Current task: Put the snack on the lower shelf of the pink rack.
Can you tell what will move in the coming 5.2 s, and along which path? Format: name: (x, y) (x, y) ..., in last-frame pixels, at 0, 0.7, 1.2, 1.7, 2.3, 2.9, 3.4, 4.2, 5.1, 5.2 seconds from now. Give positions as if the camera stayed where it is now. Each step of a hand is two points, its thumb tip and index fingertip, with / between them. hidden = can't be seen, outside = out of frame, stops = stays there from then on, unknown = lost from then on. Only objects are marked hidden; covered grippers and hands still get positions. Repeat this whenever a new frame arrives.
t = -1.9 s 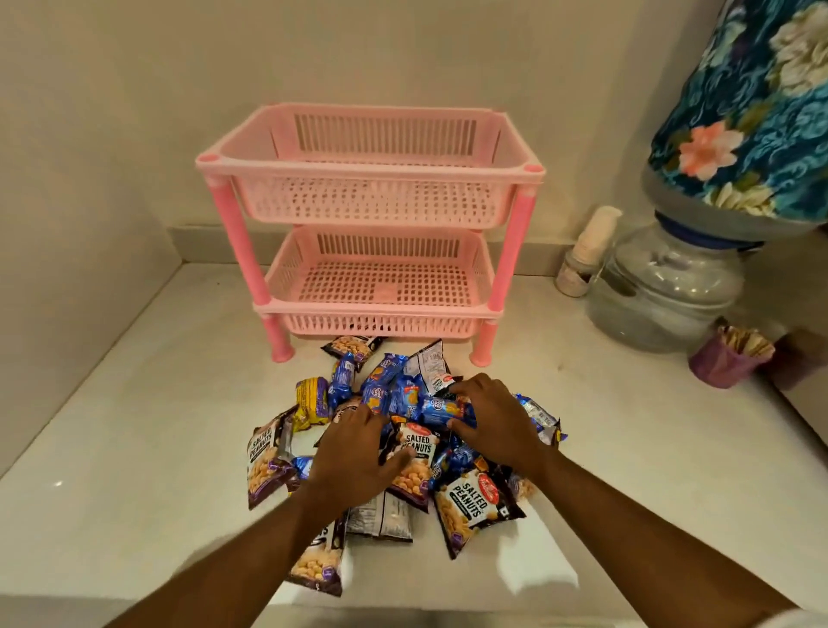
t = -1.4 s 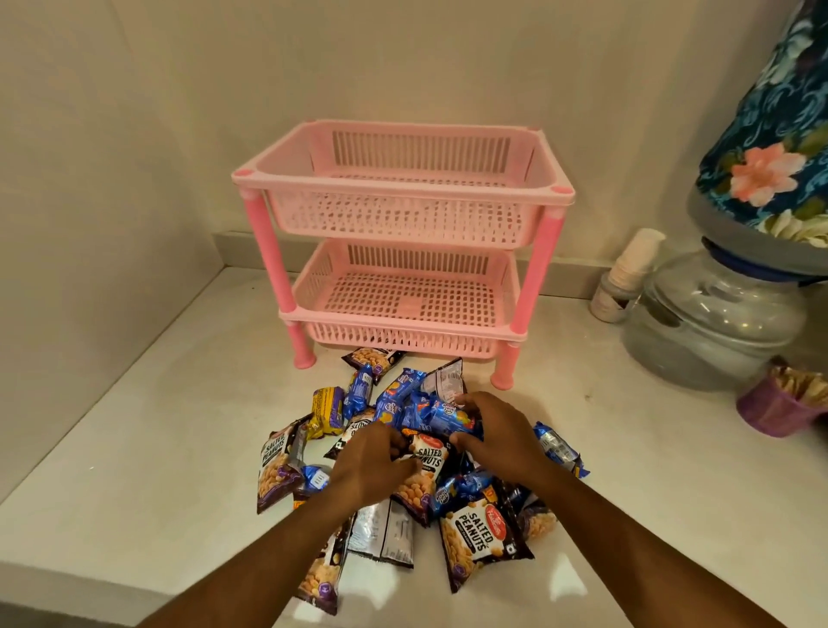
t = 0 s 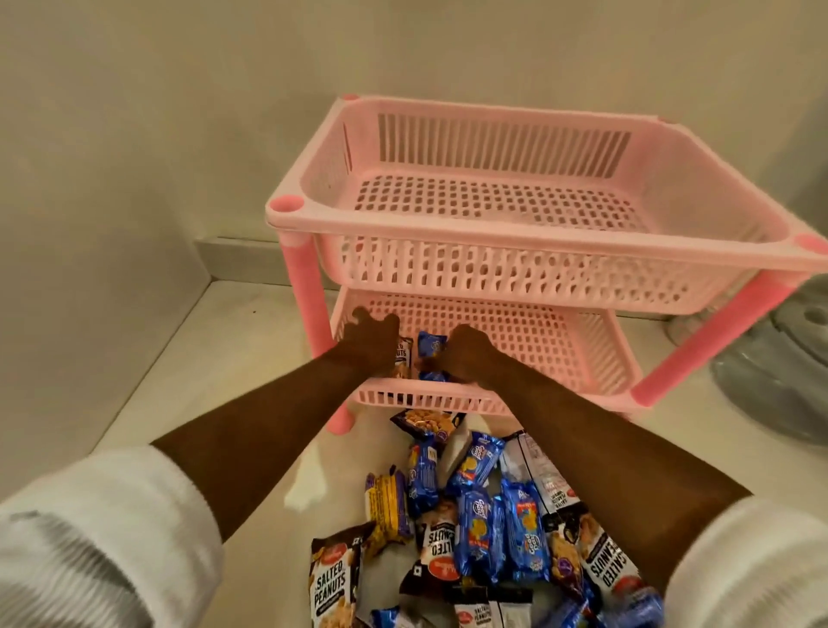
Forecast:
blue biscuit packet: (474, 531) (474, 531) (474, 531) (488, 530) (497, 389) (478, 354) (469, 367) (474, 378) stops
salted peanuts packet: (537, 469) (537, 469) (537, 469) (542, 463) (566, 372) (511, 362) (500, 370) (512, 372) stops
blue biscuit packet: (524, 528) (524, 528) (524, 528) (524, 528) (524, 528) (524, 528) (524, 528) (524, 528) (542, 537) (543, 538)
salted peanuts packet: (565, 550) (565, 550) (565, 550) (565, 550) (565, 550) (565, 550) (565, 550) (565, 550) (575, 533) (581, 527)
left hand: (386, 361)/(387, 330) (393, 356)/(397, 335) (490, 467)/(477, 457) (498, 536)/(472, 495) (515, 400)/(489, 370) (488, 354)/(461, 342) (469, 369)/(464, 353) (521, 427)/(521, 426) (542, 583)/(535, 495) (545, 584)/(537, 499)
right hand: (414, 361)/(450, 360) (425, 359)/(458, 356) (544, 432)/(548, 437) (546, 484)/(567, 501) (574, 382)/(603, 347) (510, 383)/(495, 354) (498, 388)/(490, 358) (566, 430)/(567, 424) (585, 528)/(580, 482) (589, 522)/(587, 478)

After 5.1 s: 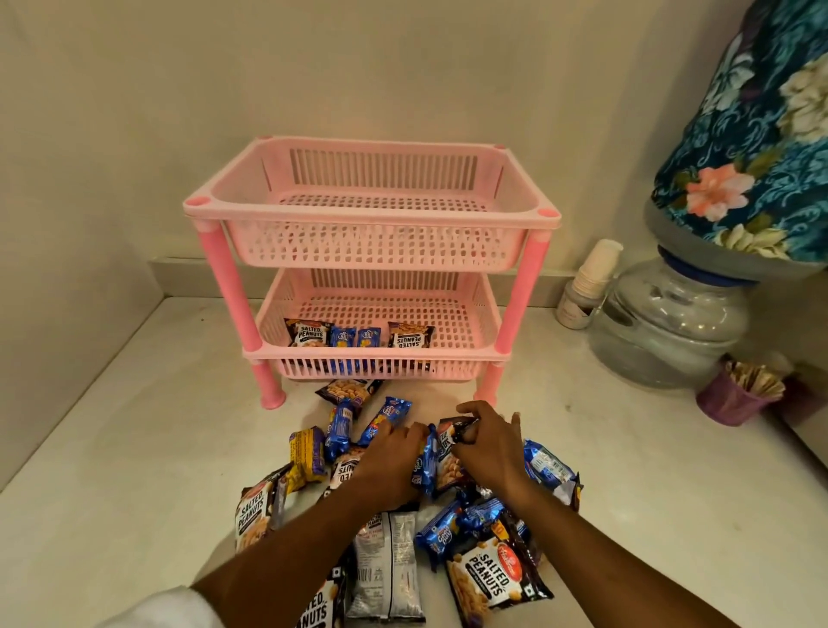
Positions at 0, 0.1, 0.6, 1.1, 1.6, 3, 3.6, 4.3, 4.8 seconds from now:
blue biscuit packet: (427, 460) (427, 460) (420, 382) (396, 302) (398, 309) (439, 301) stops
salted peanuts packet: (452, 453) (454, 446) (458, 361) (442, 330) (437, 340) (443, 339) stops
blue biscuit packet: (393, 469) (393, 469) (393, 469) (393, 469) (393, 469) (393, 469) (396, 467) (400, 463) (372, 371)
salted peanuts packet: (479, 469) (479, 469) (479, 469) (479, 469) (479, 469) (479, 469) (479, 469) (450, 456) (419, 332)
left hand: (426, 495)/(423, 430) (428, 494)/(425, 433) (423, 410)/(415, 359) (400, 319)/(389, 290) (400, 328)/(394, 292) (379, 329)/(376, 320) (420, 451)/(407, 428) (408, 444)/(402, 421) (369, 342)/(376, 339)
right hand: (459, 448)/(456, 414) (461, 442)/(459, 408) (473, 362)/(459, 334) (453, 319)/(449, 309) (450, 349)/(438, 342) (430, 299)/(448, 288) (449, 430)/(455, 413) (461, 469)/(451, 433) (418, 345)/(428, 315)

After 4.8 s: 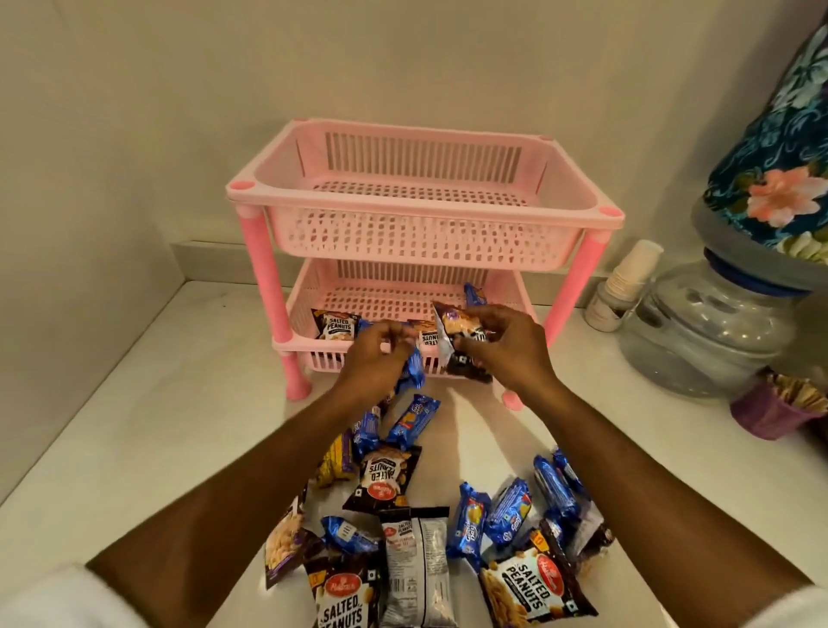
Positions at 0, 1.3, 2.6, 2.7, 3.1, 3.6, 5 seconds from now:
blue biscuit packet: (411, 369) (414, 306) (416, 296) stops
salted peanuts packet: (459, 330) (443, 297) stops
salted peanuts packet: (383, 477) (383, 477) (383, 477) (383, 477) (403, 468) (408, 467) (364, 291)
blue biscuit packet: (413, 421) (413, 421) (413, 421) (413, 421) (410, 424) (432, 442) (380, 295)
left hand: (409, 339)/(415, 336) (407, 314)/(409, 288) (399, 386)/(405, 371) (399, 406)/(407, 391) (412, 485)/(403, 446) (391, 479)/(395, 450) (364, 299)/(357, 273)
right hand: (459, 344)/(468, 313) (446, 320)/(443, 315) (430, 396)/(427, 386) (423, 413)/(419, 396) (400, 443)/(407, 416) (429, 470)/(422, 436) (390, 313)/(380, 289)

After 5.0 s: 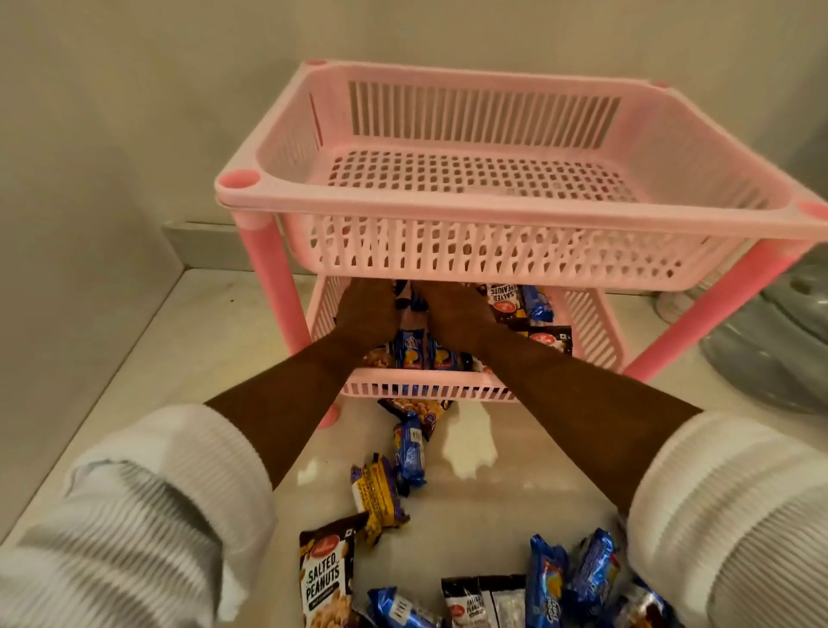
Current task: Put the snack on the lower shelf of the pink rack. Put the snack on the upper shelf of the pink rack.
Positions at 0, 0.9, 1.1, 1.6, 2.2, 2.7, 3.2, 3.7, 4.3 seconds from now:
salted peanuts packet: (399, 290) (379, 287) (378, 286) (379, 295) stops
salted peanuts packet with silver back: (486, 603) (486, 603) (486, 603) (486, 603) (486, 603) (482, 603) (486, 530) (500, 477) (397, 162)
blue biscuit packet: (546, 581) (546, 581) (546, 581) (546, 581) (533, 584) (524, 586) (562, 547) (606, 500) (509, 136)
left hand: (401, 304)/(391, 270) (397, 321)/(394, 275) (404, 319)/(398, 272) (419, 358)/(436, 324) outside/(509, 592) outside/(519, 587) outside/(548, 589) (553, 537)/(531, 500) (344, 199)/(417, 67)
right hand: (434, 320)/(420, 289) (428, 342)/(416, 305) (428, 342)/(418, 308) (464, 350)/(456, 325) outside/(535, 538) outside/(518, 574) (569, 568)/(549, 542) (576, 514)/(605, 507) (535, 98)/(583, 0)

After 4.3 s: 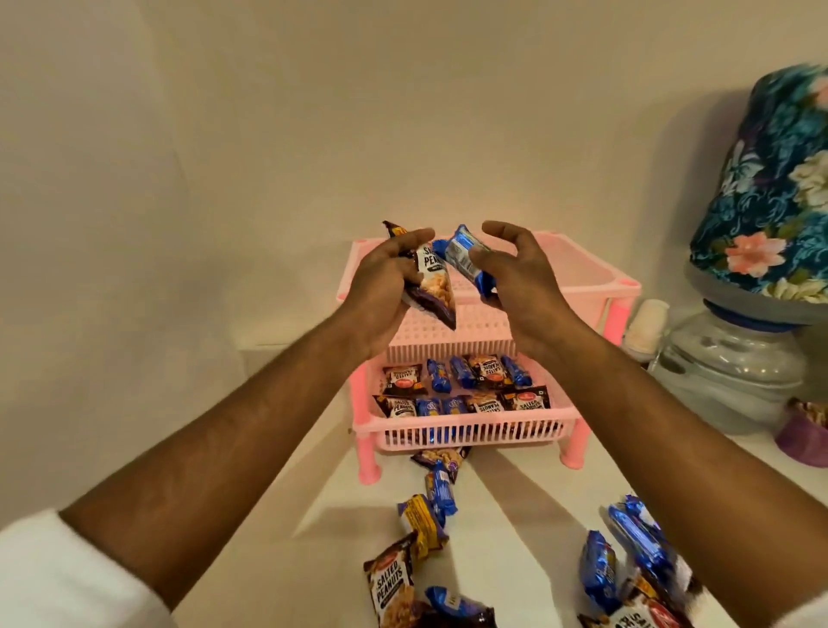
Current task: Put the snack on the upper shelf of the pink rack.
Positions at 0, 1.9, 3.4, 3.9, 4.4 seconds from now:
salted peanuts packet with silver back: (424, 276) (405, 316) (405, 314) (408, 317) (412, 320)
blue biscuit packet: (468, 260) (442, 315) stops
left hand: (414, 286)/(435, 243) (390, 301)/(406, 291) (400, 302)/(411, 278) (445, 269)/(448, 244) (592, 507)/(592, 492)
right hand: (474, 249)/(483, 222) (430, 295)/(446, 296) (435, 296)/(454, 290) (470, 241)/(479, 250) (606, 454)/(613, 458)

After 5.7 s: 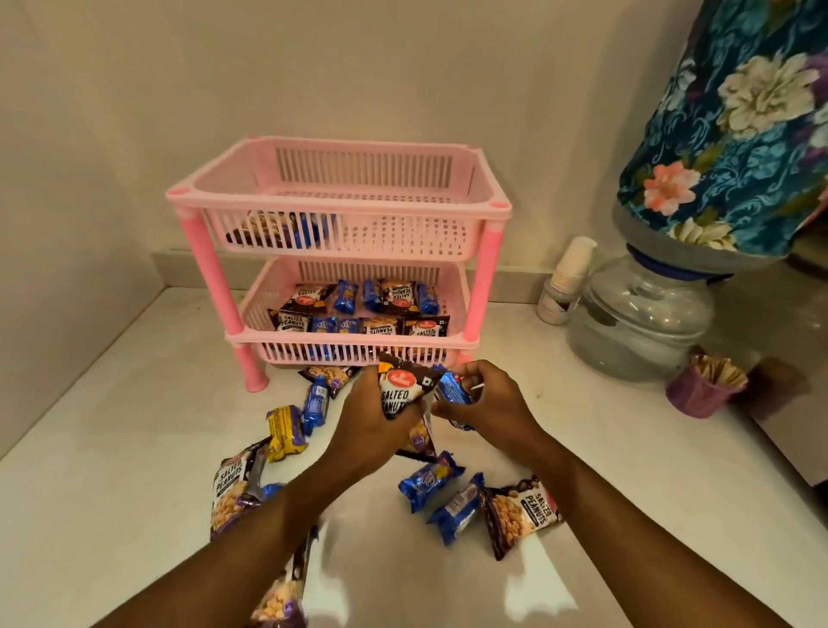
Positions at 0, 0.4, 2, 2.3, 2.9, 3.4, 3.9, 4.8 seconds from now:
salted peanuts packet: (406, 401) (362, 263) (362, 225) (366, 225) (360, 224) stops
blue biscuit packet: (452, 391) (430, 278) (405, 230) (409, 229) stops
blue biscuit packet: (458, 508) (458, 508) (458, 508) (458, 508) (458, 508) (458, 508) (470, 492) (481, 457)
salted peanuts packet: (523, 513) (523, 513) (523, 513) (523, 513) (523, 513) (523, 513) (499, 509) (506, 474)
left hand: (429, 400)/(404, 370) (392, 255)/(356, 193) (352, 218)/(362, 208) (358, 206)/(366, 191) (378, 190)/(385, 167) (437, 453)/(437, 430) (479, 511)/(466, 471) (471, 448)/(480, 453)
right hand: (429, 407)/(451, 377) (395, 288)/(435, 255) (392, 217)/(413, 204) (398, 214)/(416, 205) (430, 151)/(435, 153) (493, 398)/(494, 398) (497, 472)/(498, 464) (486, 484)/(491, 402)

